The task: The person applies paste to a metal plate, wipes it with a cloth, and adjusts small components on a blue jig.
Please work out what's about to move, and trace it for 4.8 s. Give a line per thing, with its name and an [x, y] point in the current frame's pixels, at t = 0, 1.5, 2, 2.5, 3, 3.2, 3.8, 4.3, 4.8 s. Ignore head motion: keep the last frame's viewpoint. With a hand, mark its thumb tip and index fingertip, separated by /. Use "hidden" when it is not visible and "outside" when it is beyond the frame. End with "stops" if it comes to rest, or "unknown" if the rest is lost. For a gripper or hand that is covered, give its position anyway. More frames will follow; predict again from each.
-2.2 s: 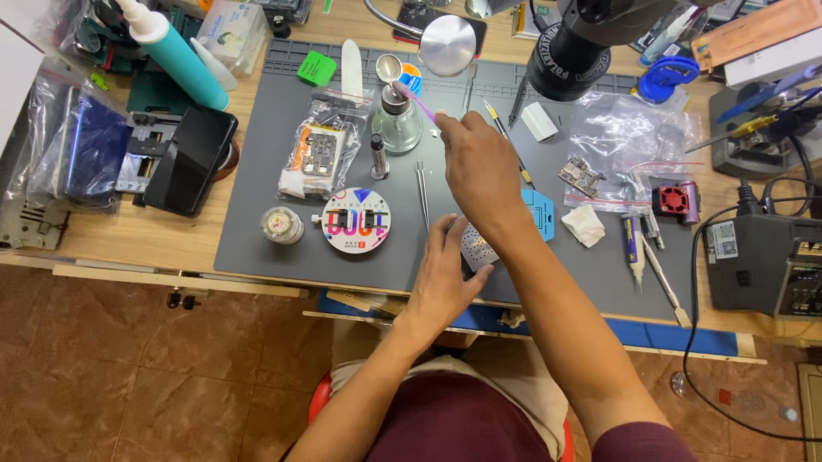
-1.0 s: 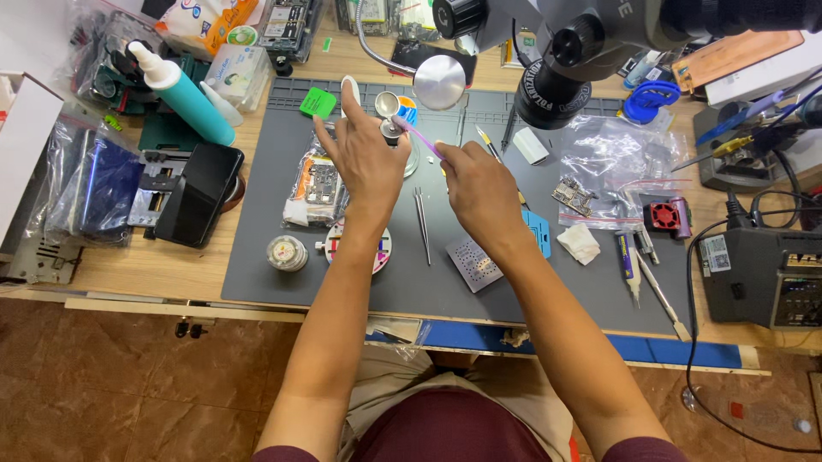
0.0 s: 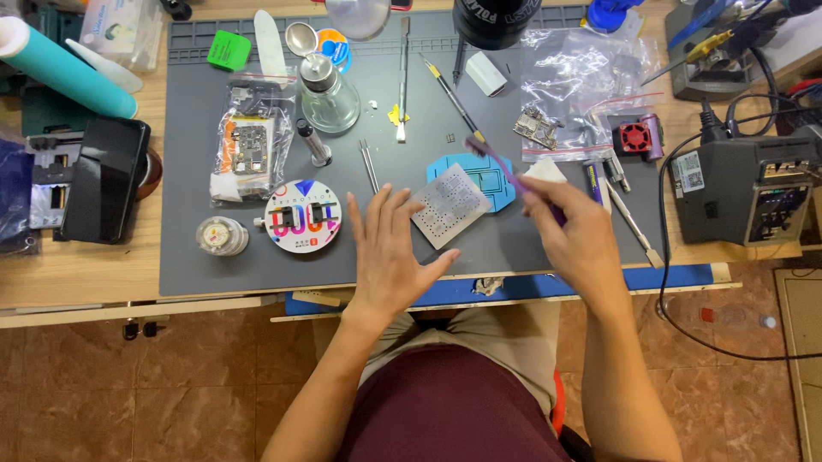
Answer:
purple toothbrush: [516, 181] [495, 230] [486, 232] [472, 237] [465, 228] [466, 224] [465, 224] [467, 221] [461, 225]
left hand: [453, 251]/[422, 207] [449, 245]/[424, 206] [450, 243]/[422, 202] [448, 244]/[415, 197] [447, 242]/[409, 193] stops
right hand: [528, 198]/[518, 183] [507, 245]/[505, 239] [500, 248]/[497, 242] [489, 257]/[486, 251] [482, 245]/[479, 241] [485, 241]/[480, 237] [481, 243]/[477, 235] [482, 242]/[479, 236] [476, 245]/[472, 239]

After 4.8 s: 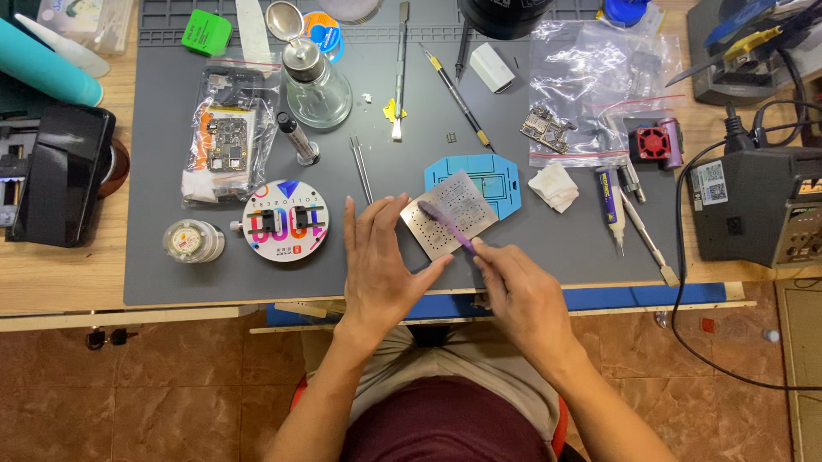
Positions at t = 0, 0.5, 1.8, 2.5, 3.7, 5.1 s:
purple toothbrush: [460, 236] [469, 242] [483, 234] [462, 240] [465, 255] [619, 218]
perforated metal stencil plate: [448, 214] [449, 215] [448, 216] [447, 218] [447, 215] [429, 204]
left hand: [446, 256]/[404, 196] [445, 256]/[404, 198] [445, 257]/[405, 197] [445, 256]/[405, 198] [445, 257]/[401, 198] [435, 250]/[377, 203]
right hand: [476, 259]/[472, 252] [487, 266]/[485, 259] [496, 255]/[492, 247] [479, 265]/[476, 258] [484, 282]/[480, 272] [623, 239]/[627, 217]

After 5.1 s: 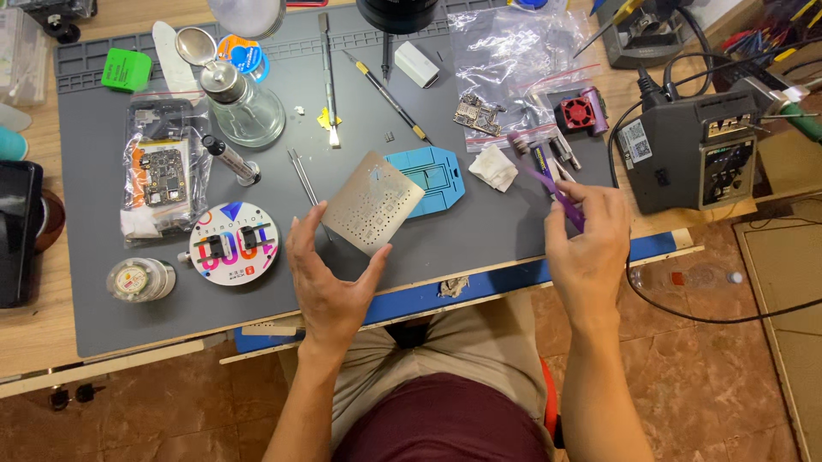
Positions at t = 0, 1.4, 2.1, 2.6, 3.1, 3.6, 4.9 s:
purple toothbrush: [552, 187] [512, 169] stops
perforated metal stencil plate: [371, 203] [330, 198] [322, 200] [307, 201] [319, 200] [309, 201] [411, 215]
small white cloth: [493, 168] [450, 194] [404, 207] [355, 218] [439, 224] [360, 253] [445, 197]
left hand: [386, 248]/[317, 209] [358, 241]/[272, 221] [351, 240]/[265, 223] [337, 241]/[252, 230] [348, 243]/[262, 227] [340, 241]/[255, 230] [420, 256]/[368, 204]
right hand: [562, 207]/[560, 186] [452, 199]/[447, 181] [405, 211]/[405, 206] [357, 220]/[352, 218] [444, 221]/[435, 214] [368, 253]/[364, 257] [459, 201]/[447, 189]

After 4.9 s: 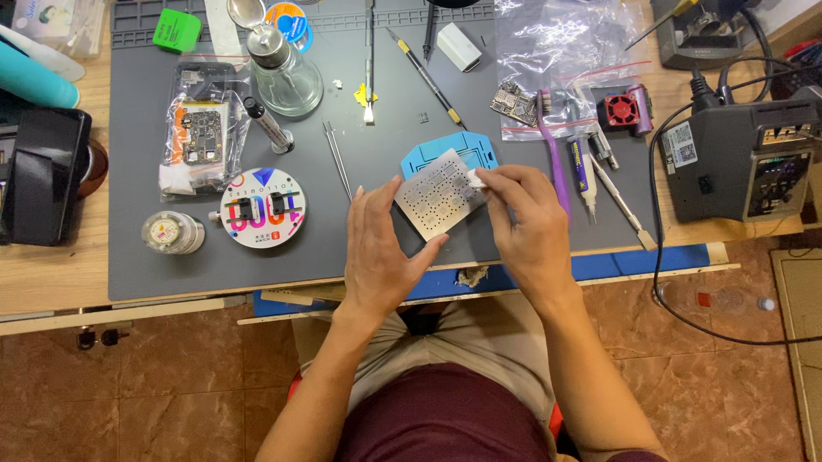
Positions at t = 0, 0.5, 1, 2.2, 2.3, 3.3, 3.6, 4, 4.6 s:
small white cloth: [477, 180] [490, 164] [459, 186] [456, 189] [456, 184] [434, 203] [437, 190] [439, 179] [436, 164]
right hand: [490, 185]/[479, 171] [504, 172]/[494, 161] [471, 194]/[462, 187] [472, 193]/[461, 193] [466, 192]/[457, 190] [446, 205]/[438, 203] [446, 198]/[434, 197] [447, 188]/[437, 186] [444, 174]/[433, 174]

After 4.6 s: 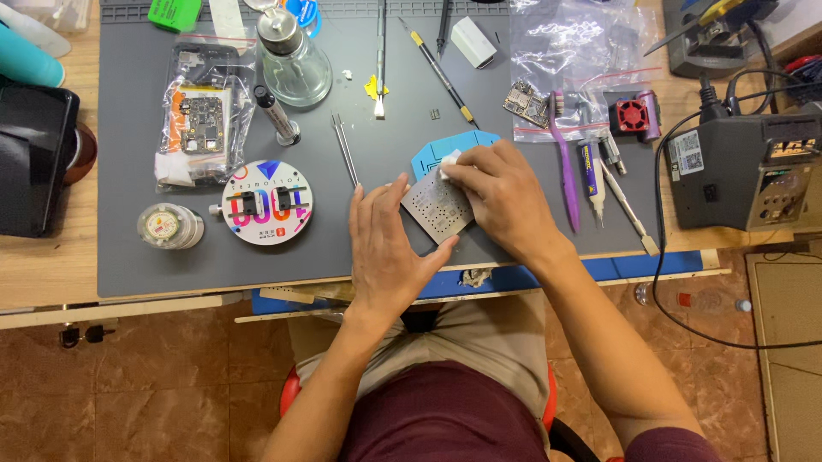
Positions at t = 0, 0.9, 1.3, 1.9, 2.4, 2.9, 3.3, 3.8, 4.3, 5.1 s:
perforated metal stencil plate: [443, 198] [440, 198] [439, 198] [442, 197] [443, 196] [445, 196] [444, 196] [444, 197] [448, 199] [460, 234]
small white cloth: [450, 163] [423, 192] [421, 184] [435, 204] [430, 210] [438, 227] [430, 215] [435, 209] [495, 205] [479, 218]
left hand: [450, 238]/[405, 177] [448, 240]/[404, 177] [448, 239]/[402, 176] [448, 240]/[402, 176] [446, 241]/[403, 177] [446, 241]/[403, 178] [446, 239]/[402, 177] [446, 241]/[403, 178] [452, 240]/[404, 180] [425, 199]/[432, 186]
right hand: [458, 174]/[446, 174] [434, 196]/[425, 201] [431, 192]/[420, 192] [447, 214]/[434, 211] [444, 214]/[435, 217] [452, 226]/[440, 230] [441, 219]/[431, 218] [450, 212]/[438, 208] [508, 208]/[496, 199] [484, 208]/[468, 208]

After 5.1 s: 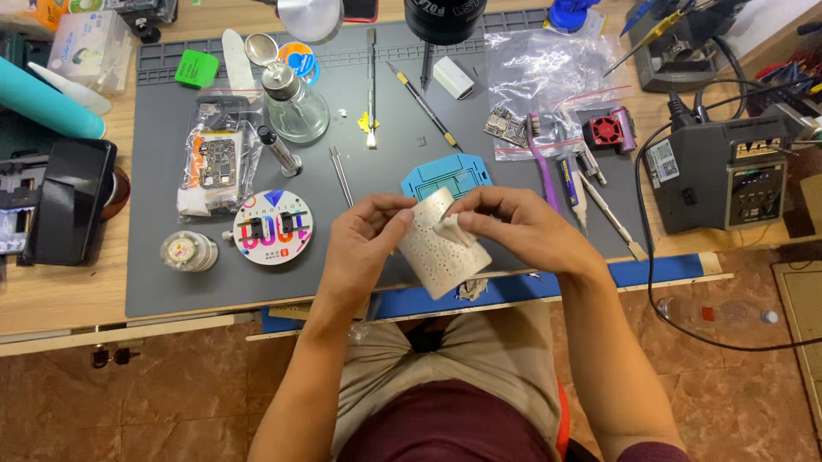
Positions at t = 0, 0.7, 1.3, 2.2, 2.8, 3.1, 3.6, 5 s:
perforated metal stencil plate: [441, 244] [420, 222] [418, 223] [419, 223] [416, 226] [418, 223] [414, 213] [452, 273]
small white cloth: [455, 227] [464, 218] [457, 212] [455, 185] [434, 196] [475, 178] [508, 182] [508, 182]
left hand: [407, 214]/[413, 202] [423, 259]/[371, 206] [419, 260]/[377, 208] [419, 261]/[376, 210] [419, 262]/[378, 211] [418, 262]/[377, 209] [442, 259]/[367, 224] [319, 210]/[416, 180]
right hand: [459, 218]/[446, 219] [476, 226]/[462, 215] [478, 220]/[458, 212] [472, 193]/[456, 188] [445, 203]/[434, 202] [485, 187]/[479, 182] [454, 254]/[438, 251] [492, 267]/[496, 276]

